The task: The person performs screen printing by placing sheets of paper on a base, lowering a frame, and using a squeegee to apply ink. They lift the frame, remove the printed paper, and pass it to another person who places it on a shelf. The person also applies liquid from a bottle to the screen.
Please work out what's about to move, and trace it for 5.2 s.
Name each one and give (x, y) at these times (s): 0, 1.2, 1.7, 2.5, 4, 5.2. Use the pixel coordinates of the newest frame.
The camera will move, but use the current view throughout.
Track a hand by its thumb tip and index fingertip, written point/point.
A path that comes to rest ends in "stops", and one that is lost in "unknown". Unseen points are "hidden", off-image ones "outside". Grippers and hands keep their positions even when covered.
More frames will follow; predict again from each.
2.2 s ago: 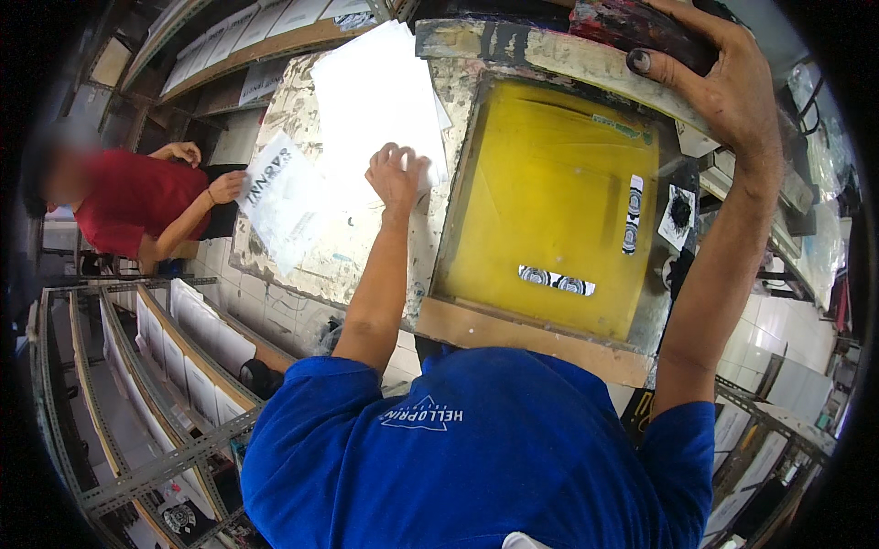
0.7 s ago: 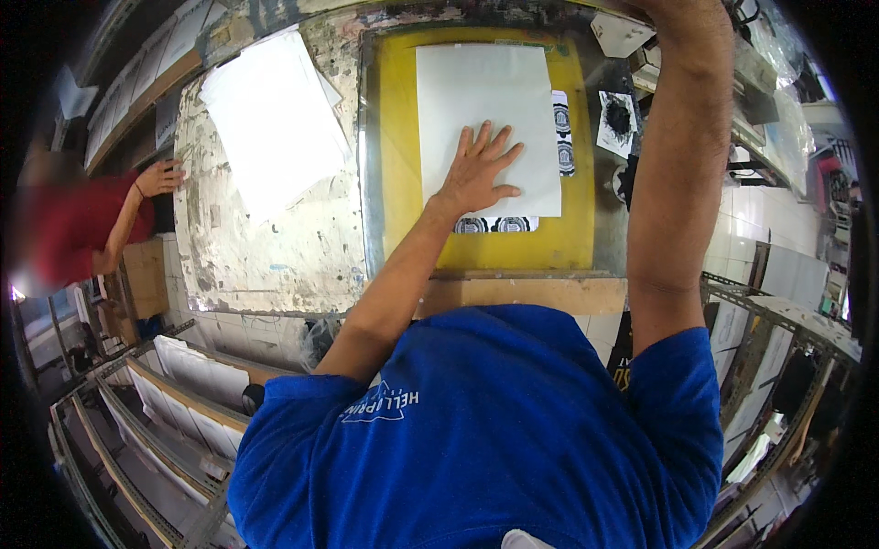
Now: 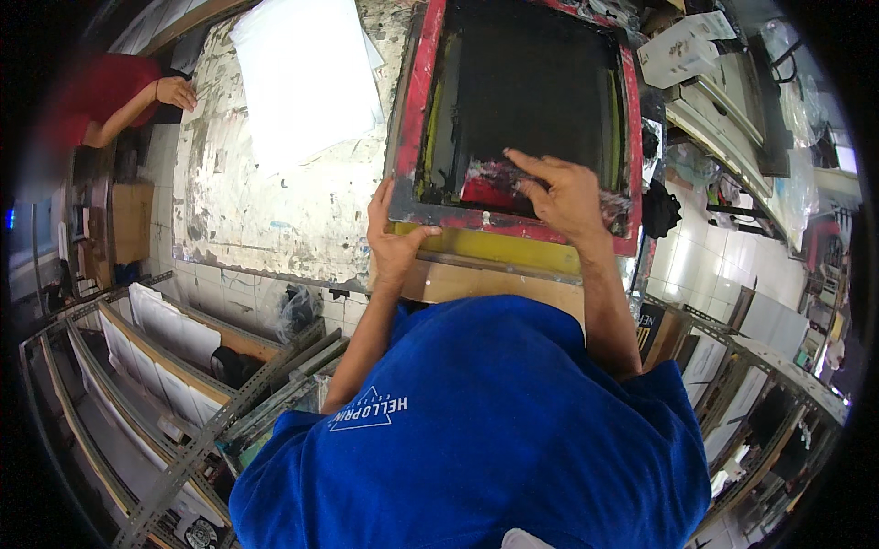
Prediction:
red screen printing frame: (519, 121) (514, 117) (519, 119) outside outside outside
ink-stained red squeegee: (543, 195) (535, 14) (556, 53) outside outside hidden
white paper sheet: hidden hidden hidden (575, 131) (282, 171) (187, 17)
white paper sheet: (309, 80) (309, 80) (309, 80) (309, 80) (309, 80) (499, 104)
left hand: (438, 228)/(396, 182) (440, 243)/(399, 200) (439, 239)/(395, 199) (408, 36)/(374, 19) (192, 187)/(188, 195) (519, 157)/(526, 121)
right hand: (521, 193)/(512, 149) (526, 15)/outside (561, 50)/(561, 12) outside unknown

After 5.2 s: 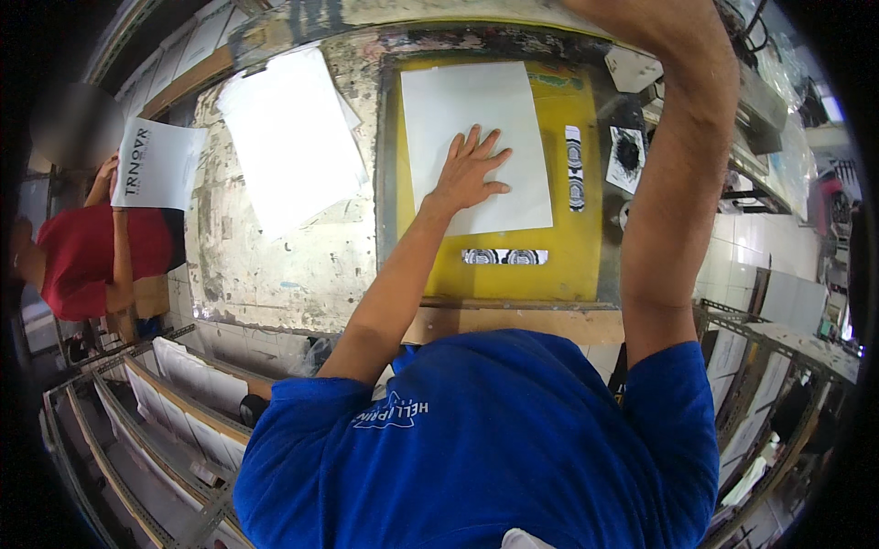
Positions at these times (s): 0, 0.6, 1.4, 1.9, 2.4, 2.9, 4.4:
red screen printing frame: (439, 14) (457, 23) (448, 70) (496, 157) (494, 150) (491, 156) (502, 123)
ink-stained red squeegee: hidden hidden hidden (514, 236) (510, 153) (496, 48) hidden
white paper sheet: (475, 145) (503, 161) (502, 166) hidden hidden hidden (503, 189)
left hand: (506, 192)/(508, 154) (531, 210)/(536, 171) (515, 192)/(488, 133) (434, 276)/(389, 234) (435, 282)/(396, 246) (437, 286)/(395, 248) (442, 222)/(419, 212)
right hand: outside outside (523, 17)/outside (495, 233)/(476, 195) (507, 165)/(485, 124) (492, 56)/(469, 19) (635, 172)/(637, 86)

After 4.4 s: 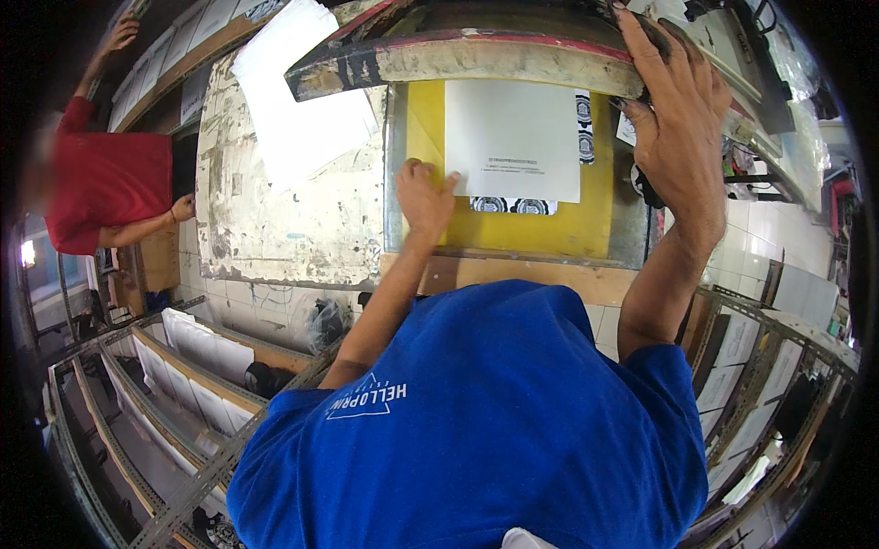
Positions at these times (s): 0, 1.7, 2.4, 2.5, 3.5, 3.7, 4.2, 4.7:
red screen printing frame: (501, 48) (522, 91) (504, 107) (509, 108) (508, 106) (509, 106) (506, 110) (508, 113)
white paper sheet: (512, 141) (302, 140) (302, 140) (302, 140) (302, 140) (302, 140) hidden hidden
translucent squeeze bottle: hidden hidden (638, 1) (637, 4) (630, 30) (655, 45) (648, 132) (661, 101)
left hand: (451, 174)/(428, 164) (425, 215)/(363, 165) (441, 237)/(392, 200) (442, 237)/(392, 201) (444, 228)/(395, 195) (436, 232)/(395, 192) (442, 222)/(395, 187) (438, 225)/(392, 191)
right hand: (636, 95)/(627, 12) (567, 218)/(570, 170) (632, 18)/(661, 6) (630, 22)/outside (621, 31)/(605, 0) (654, 50)/(643, 15) (646, 134)/(622, 105) (658, 102)/(647, 71)

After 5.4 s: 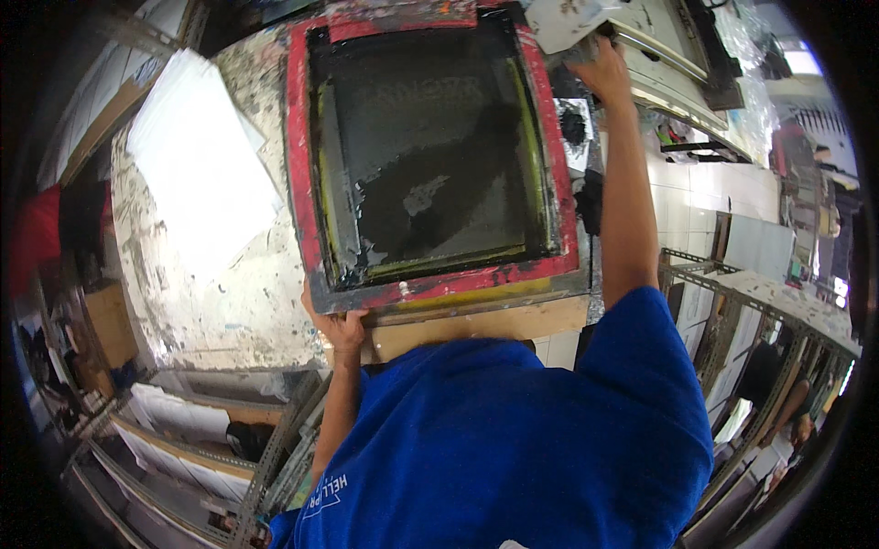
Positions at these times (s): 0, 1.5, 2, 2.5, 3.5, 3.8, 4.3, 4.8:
small black rag: (571, 126) (443, 94) (393, 99) (353, 99) (504, 37) (348, 88) (384, 121) (411, 139)
left hand: (367, 303)/(309, 274) (386, 303)/(325, 270) (388, 300)/(328, 270) (387, 302)/(328, 271) (379, 296)/(323, 266) (372, 287)/(319, 260) (370, 283)/(315, 256) (365, 280)/(314, 255)
right hand: (569, 67)/(592, 44) (440, 107)/(434, 99) (399, 116)/(387, 112) (358, 115)/(346, 110) (472, 79)/(479, 72) (361, 115)/(363, 108) (386, 145)/(389, 140) (406, 167)/(409, 163)

